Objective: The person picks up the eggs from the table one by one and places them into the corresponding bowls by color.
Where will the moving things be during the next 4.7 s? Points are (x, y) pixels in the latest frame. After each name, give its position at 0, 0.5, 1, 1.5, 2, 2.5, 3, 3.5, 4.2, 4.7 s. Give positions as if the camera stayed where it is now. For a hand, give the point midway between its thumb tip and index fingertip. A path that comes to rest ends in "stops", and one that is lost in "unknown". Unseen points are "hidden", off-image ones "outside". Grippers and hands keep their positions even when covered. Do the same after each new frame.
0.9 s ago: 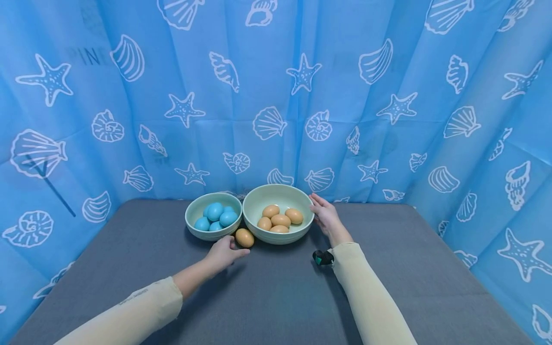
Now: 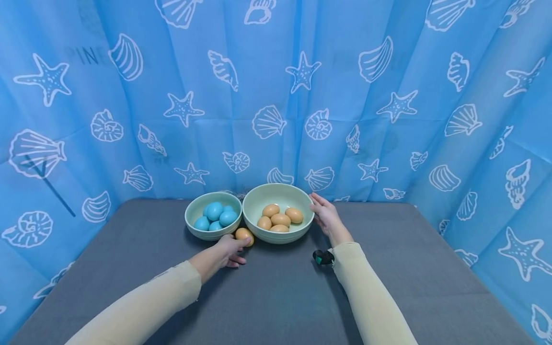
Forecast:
brown egg: (244, 237) (244, 237) (247, 241) (244, 242) (250, 229) (261, 217) (266, 214) (270, 217) (273, 223) (282, 218)
left hand: (247, 238) (247, 237) (251, 241) (249, 242) (256, 229) (266, 216) (274, 213) (277, 219) (271, 228) (276, 226)

